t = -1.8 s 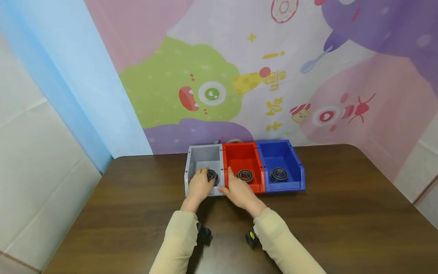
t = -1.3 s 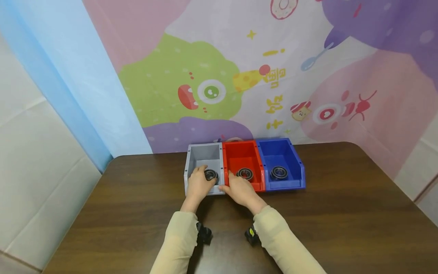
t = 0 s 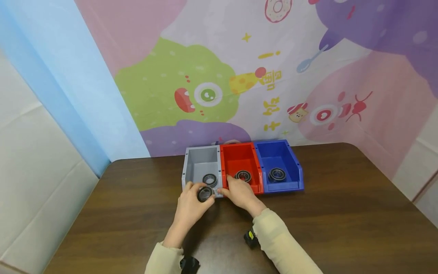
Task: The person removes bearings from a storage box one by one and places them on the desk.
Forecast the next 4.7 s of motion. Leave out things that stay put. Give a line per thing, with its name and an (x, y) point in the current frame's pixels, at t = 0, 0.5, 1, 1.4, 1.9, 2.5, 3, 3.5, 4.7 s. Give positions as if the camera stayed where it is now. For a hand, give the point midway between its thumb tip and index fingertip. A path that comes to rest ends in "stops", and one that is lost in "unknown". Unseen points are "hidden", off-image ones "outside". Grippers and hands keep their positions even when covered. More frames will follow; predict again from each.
black and silver ball bearing: (205, 193) (206, 203) (201, 211) (200, 215) (199, 218) stops
left hand: (209, 188) (209, 199) (202, 208) (202, 213) (198, 215) (201, 213) (205, 188) (209, 178) (215, 174)

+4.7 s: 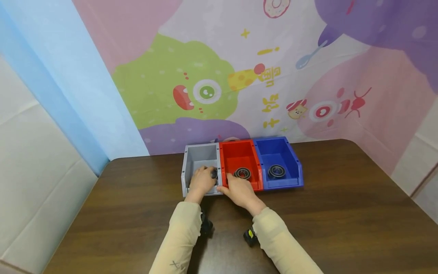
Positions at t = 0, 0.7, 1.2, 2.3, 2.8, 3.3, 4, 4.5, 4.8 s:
black and silver ball bearing: (212, 173) (210, 174) (209, 173) (210, 193) (213, 202) (216, 207) (219, 210) (220, 214) (218, 215)
left hand: (214, 172) (211, 170) (211, 170) (212, 191) (214, 199) (216, 205) (219, 209) (219, 212) (218, 205)

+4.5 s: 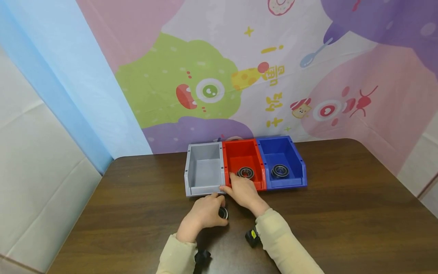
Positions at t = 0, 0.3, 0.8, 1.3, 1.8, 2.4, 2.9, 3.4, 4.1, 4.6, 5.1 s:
black and silver ball bearing: (246, 173) (246, 173) (246, 173) (242, 173) (239, 174) (241, 173) (242, 172) (243, 173) (244, 191) (240, 210) (236, 215)
left hand: (222, 211) (221, 205) (220, 183) stops
right hand: (222, 179) (222, 180) (224, 177) (232, 165) (235, 170) (236, 170) (236, 168) (236, 170) (234, 187) (231, 207) (230, 212)

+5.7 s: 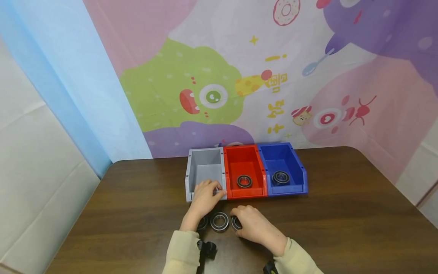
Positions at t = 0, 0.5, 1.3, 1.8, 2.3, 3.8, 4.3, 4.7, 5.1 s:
right hand: (232, 220) (226, 198) (233, 177) (232, 175) (234, 177) (236, 176) (234, 174) stops

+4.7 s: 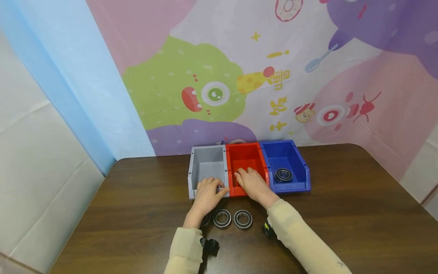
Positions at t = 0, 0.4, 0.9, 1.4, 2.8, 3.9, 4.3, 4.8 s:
black and silver ball bearing: (244, 177) (245, 177) (249, 183) (254, 193) (261, 210) stops
right hand: (233, 172) (235, 174) (238, 181) (245, 190) (253, 208) (269, 181) (272, 173) (270, 171)

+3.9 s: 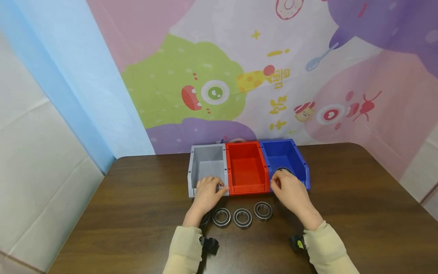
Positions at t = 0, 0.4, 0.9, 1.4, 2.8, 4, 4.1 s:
black and silver ball bearing: (283, 171) (280, 174) (279, 173) (280, 172) (285, 173) (289, 188) (288, 192)
right hand: (268, 180) (271, 172) (270, 170) (271, 171) (273, 170) (276, 185) (275, 190)

